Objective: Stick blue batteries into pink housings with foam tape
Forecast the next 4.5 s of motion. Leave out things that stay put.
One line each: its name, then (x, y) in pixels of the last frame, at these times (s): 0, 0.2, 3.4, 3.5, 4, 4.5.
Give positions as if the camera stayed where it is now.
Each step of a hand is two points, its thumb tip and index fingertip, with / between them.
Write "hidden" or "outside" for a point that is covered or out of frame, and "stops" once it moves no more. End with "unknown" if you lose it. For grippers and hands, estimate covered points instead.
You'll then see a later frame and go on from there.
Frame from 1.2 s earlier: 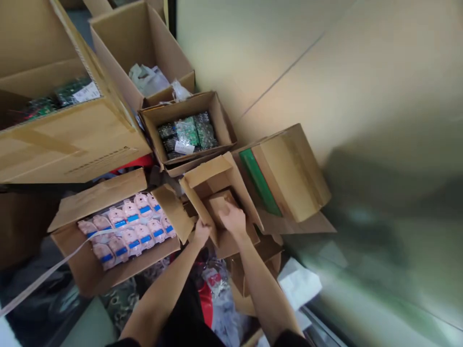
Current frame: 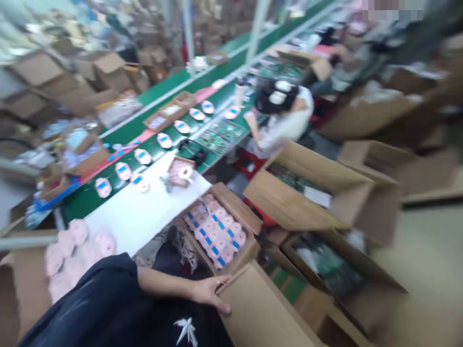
small cardboard box of blue batteries: (264, 313) (203, 270) (124, 215) stops
flat cardboard box lid: (264, 310) (201, 267) (108, 198) (102, 201) hidden hidden
left hand: (228, 328)/(241, 291) (175, 272)/(185, 256) (107, 211)/(108, 208) unknown

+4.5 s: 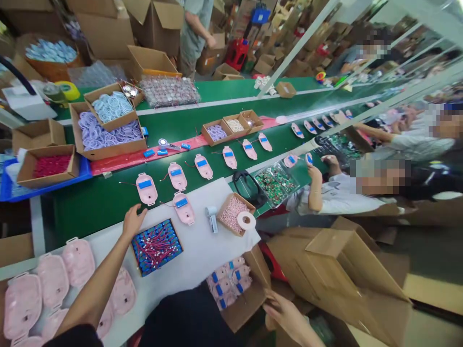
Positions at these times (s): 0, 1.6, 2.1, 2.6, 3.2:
pink housing with blue battery: (146, 189) (192, 265) (218, 277) (180, 270) (180, 266)
pink housing with blue battery: (176, 176) (231, 276) (247, 304) (200, 242) (201, 241)
pink housing with blue battery: (203, 167) (203, 167) (203, 167) (203, 167) (213, 160)
left hand: (145, 210)/(141, 205) (182, 293)/(179, 253) (206, 299)/(205, 267) (179, 286)/(169, 270) (167, 287)/(172, 270)
right hand: (245, 286)/(242, 274) (219, 291)/(231, 272) (230, 314)/(239, 294) (198, 260)/(202, 240) (207, 170)/(217, 160)

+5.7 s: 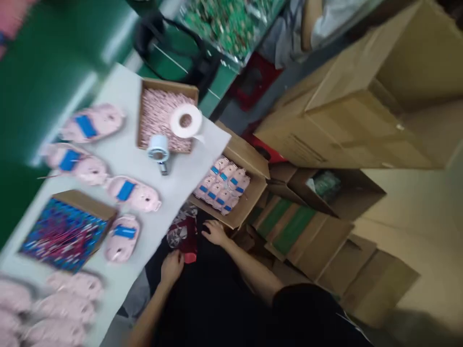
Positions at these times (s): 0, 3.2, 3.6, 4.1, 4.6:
white liner sheet: hidden outside (183, 265) (220, 194) (222, 192)
right hand: (203, 227)/(200, 222) (167, 334)/(161, 299) (220, 255)/(218, 243) (249, 193)/(250, 193) (250, 186)/(253, 182)

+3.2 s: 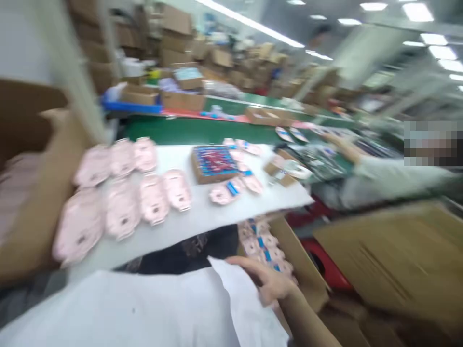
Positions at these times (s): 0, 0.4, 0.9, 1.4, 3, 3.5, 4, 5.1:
white liner sheet: (166, 308) (236, 270) (271, 265) (280, 260) (281, 255) (283, 264) (278, 258) (278, 258)
pink housing with blue battery: (251, 180) (251, 180) (251, 180) (251, 180) (251, 180) (251, 180) (251, 180) (264, 262)
right hand: (246, 296)/(226, 264) (307, 295)/(294, 292) (320, 290)/(317, 293) (319, 283)/(321, 285) (263, 233)/(265, 232) (258, 232)/(262, 230) unknown

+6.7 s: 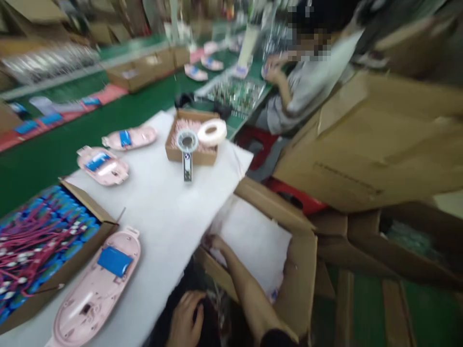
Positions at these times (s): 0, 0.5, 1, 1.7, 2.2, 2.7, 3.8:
pink housing with blue battery: (99, 287) (99, 287) (99, 287) (99, 287) (99, 287) (99, 287) outside
pink housing with blue battery: (215, 251) (202, 224) (202, 224) hidden hidden hidden hidden
pink housing with blue battery: (103, 166) (103, 166) (103, 166) (103, 166) (103, 166) (103, 166) (114, 170)

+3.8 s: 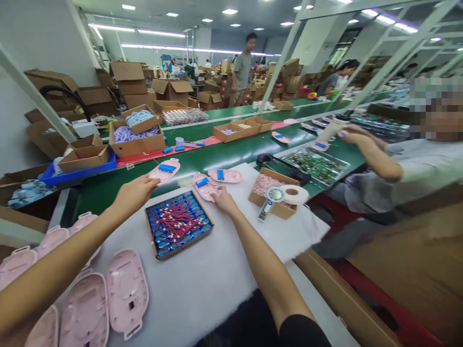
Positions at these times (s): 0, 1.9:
pink housing with blue battery: (165, 171) (144, 178)
pink housing with blue battery: (225, 175) (223, 154)
pink housing with blue battery: (206, 188) (193, 163)
left hand: (150, 188)/(158, 184) (147, 192)/(147, 190)
right hand: (211, 192)/(216, 189) (223, 163)/(220, 161)

